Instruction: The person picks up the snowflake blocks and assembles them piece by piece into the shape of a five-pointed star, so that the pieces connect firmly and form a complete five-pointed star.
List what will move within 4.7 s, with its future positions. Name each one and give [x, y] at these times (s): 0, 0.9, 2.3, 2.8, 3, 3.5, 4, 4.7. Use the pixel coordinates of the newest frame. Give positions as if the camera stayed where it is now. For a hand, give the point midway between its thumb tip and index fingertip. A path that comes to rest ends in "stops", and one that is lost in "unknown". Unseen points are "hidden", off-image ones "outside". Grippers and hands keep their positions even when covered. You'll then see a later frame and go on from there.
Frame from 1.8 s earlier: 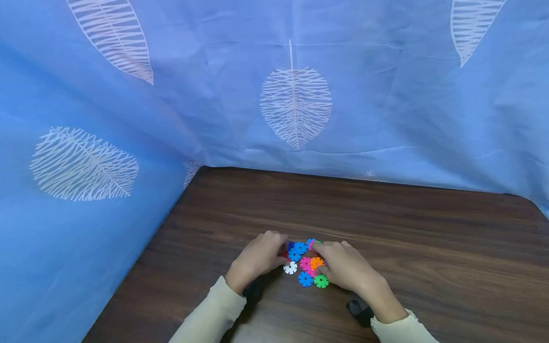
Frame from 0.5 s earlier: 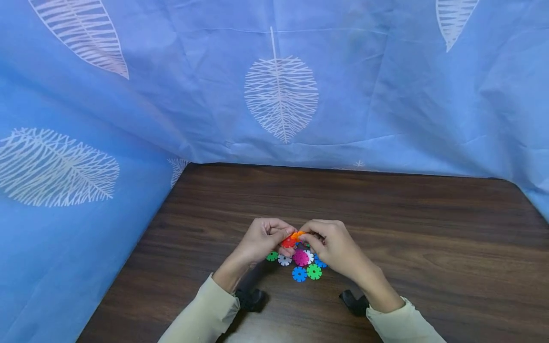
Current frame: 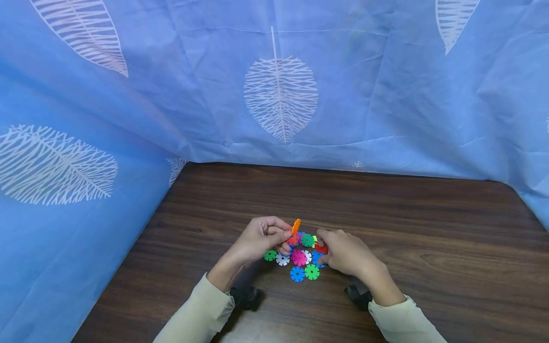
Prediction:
red snowflake block: [293, 239] [294, 242] [318, 211] stops
orange snowflake block: [296, 227] [298, 230] [327, 209] stops
red snowflake block: [322, 249] [313, 233] [324, 214] [321, 212] hidden hidden hidden hidden
blue snowflake block: [285, 248] [285, 248] [285, 248] [285, 248] [285, 248] [284, 249] [287, 253] [295, 243]
dark blue snowflake block: [281, 242] [281, 242] [281, 242] [279, 243] [278, 244] [276, 245] [271, 253] [262, 264]
left hand: [299, 234] [300, 238] [290, 260] [289, 254] [291, 250] [292, 252] [292, 256] [300, 244]
right hand: [325, 256] [317, 239] [338, 217] [334, 215] [328, 229] [313, 241] [319, 243] [313, 241]

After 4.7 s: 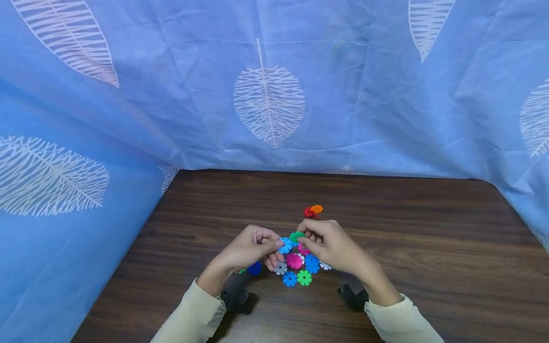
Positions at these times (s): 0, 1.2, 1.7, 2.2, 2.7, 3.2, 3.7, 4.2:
blue snowflake block: [285, 245] [284, 241] [283, 242] [280, 237] [284, 241] [295, 231] [336, 216] [334, 218]
dark green snowflake block: [297, 236] [294, 236] [292, 234] [289, 228] [292, 231] [305, 226] [345, 213] [344, 216]
pink snowflake block: [304, 248] hidden [305, 247] [293, 237] [290, 238] [306, 232] [345, 218] [342, 222]
left hand: [291, 246] [289, 244] [289, 243] [287, 238] [289, 241] [285, 245] [266, 265] [270, 262]
right hand: [304, 243] [305, 239] [312, 249] [300, 242] [299, 245] [314, 236] [353, 223] [330, 242]

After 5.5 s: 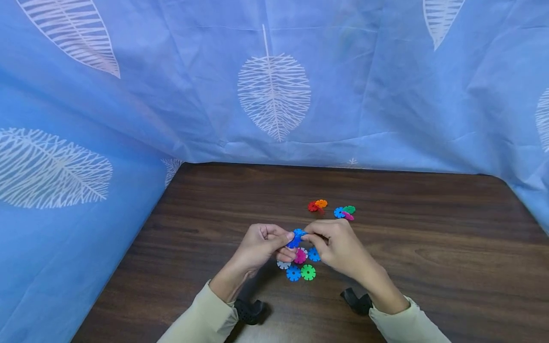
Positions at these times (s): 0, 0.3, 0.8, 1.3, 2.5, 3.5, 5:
dark blue snowflake block: [293, 241] [291, 234] [293, 233] [293, 234] [356, 217] [369, 218] [369, 218]
blue snowflake block: [303, 234] [300, 227] [298, 223] [298, 224] [366, 214] [380, 213] [380, 213]
blue snowflake block: [314, 254] [314, 254] [316, 255] [313, 227] [368, 221] [381, 220] [381, 220]
white snowflake block: [283, 264] [283, 264] [283, 264] [283, 264] [283, 264] [285, 259] [298, 244]
white snowflake block: [332, 257] [332, 257] [332, 257] [332, 257] [332, 257] [332, 257] [310, 241]
left hand: [301, 239] [299, 232] [299, 233] [298, 233] [296, 261] [292, 263] [305, 245]
right hand: [309, 239] [317, 234] [320, 255] [317, 234] [376, 224] [345, 248] [318, 246]

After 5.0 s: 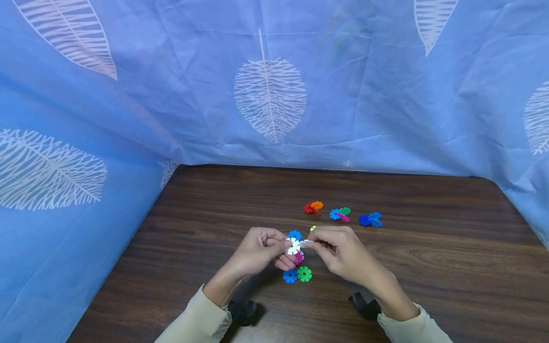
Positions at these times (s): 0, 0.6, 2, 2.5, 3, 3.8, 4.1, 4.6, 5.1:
white snowflake block: [293, 246] [293, 247] [284, 241] [285, 241] [291, 246] [352, 234] [361, 237] stops
white snowflake block: [305, 243] [303, 242] [293, 252] [297, 250] [300, 255] [359, 246] [367, 247] stops
pink snowflake block: [298, 258] [298, 258] [299, 237] [299, 238] [301, 246] [364, 237] [372, 238] stops
blue snowflake block: [290, 275] [290, 275] [290, 275] [290, 275] [290, 275] [292, 274] [290, 273] [284, 263] [288, 252]
left hand: [300, 247] [298, 247] [289, 241] [293, 241] [298, 245] [301, 278] [300, 277] [290, 261] [296, 251]
right hand: [313, 248] [307, 247] [303, 243] [303, 244] [307, 247] [372, 241] [379, 243] [338, 259] [310, 273]

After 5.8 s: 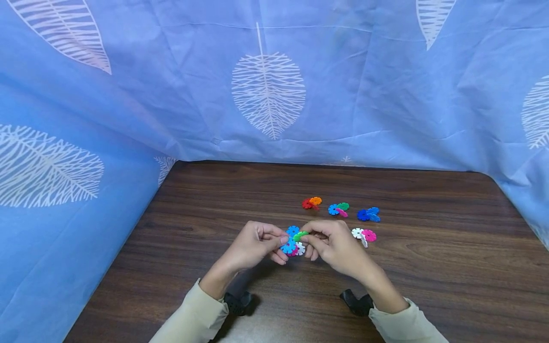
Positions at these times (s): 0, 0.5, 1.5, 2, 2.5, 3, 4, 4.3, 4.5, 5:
blue snowflake block: [288, 246] [290, 252] [281, 239] [285, 243] [289, 242] [278, 236] stops
light green snowflake block: [300, 235] [297, 242] [287, 227] [292, 231] [295, 233] [286, 233] [293, 236] stops
pink snowflake block: [294, 252] [296, 246] [299, 234] [297, 238] [298, 242] [290, 242] [290, 245] [293, 244] stops
white snowflake block: [300, 249] [300, 249] [300, 249] [300, 249] [300, 249] [300, 249] [304, 232] stops
left hand: [296, 242] [298, 247] [288, 234] [292, 238] [301, 233] stops
right hand: [305, 241] [302, 246] [300, 244] [299, 244] [303, 247] [308, 254] [311, 236] [310, 232] [309, 232] [310, 237]

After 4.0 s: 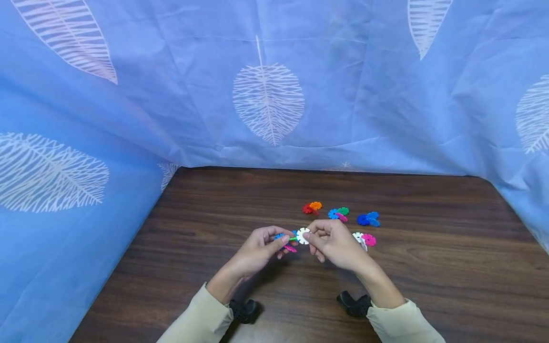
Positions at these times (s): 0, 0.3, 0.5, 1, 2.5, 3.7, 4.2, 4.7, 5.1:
white snowflake block: [358, 237] [358, 237] [358, 237] [358, 237] [342, 230] [317, 243] [325, 229] [322, 234] [322, 236]
white snowflake block: [364, 245] [364, 245] [364, 245] [364, 245] [346, 239] [317, 254] [317, 240] [314, 243] [313, 244]
pink snowflake block: [369, 240] [369, 240] [369, 240] [369, 240] [353, 236] [327, 253] [328, 243] [323, 248] [322, 250]
blue snowflake block: [280, 238] [281, 237] [281, 237] [281, 239] [284, 251] stops
light green snowflake block: [293, 239] [293, 235] [295, 236] [295, 238] hidden hidden [296, 249] stops
pink snowflake block: [290, 249] [292, 247] [293, 248] [294, 248] [294, 266] [297, 263] hidden hidden hidden
white snowflake block: [303, 235] [303, 232] [303, 231] [303, 234] [306, 257] [310, 255] [308, 250] stops
left hand: [298, 237] [300, 236] [300, 235] [302, 237] [313, 255] [315, 247] [315, 252] stops
right hand: [310, 240] [309, 236] [309, 235] [309, 240] [363, 237] [326, 243] [333, 230] [331, 237] [330, 239]

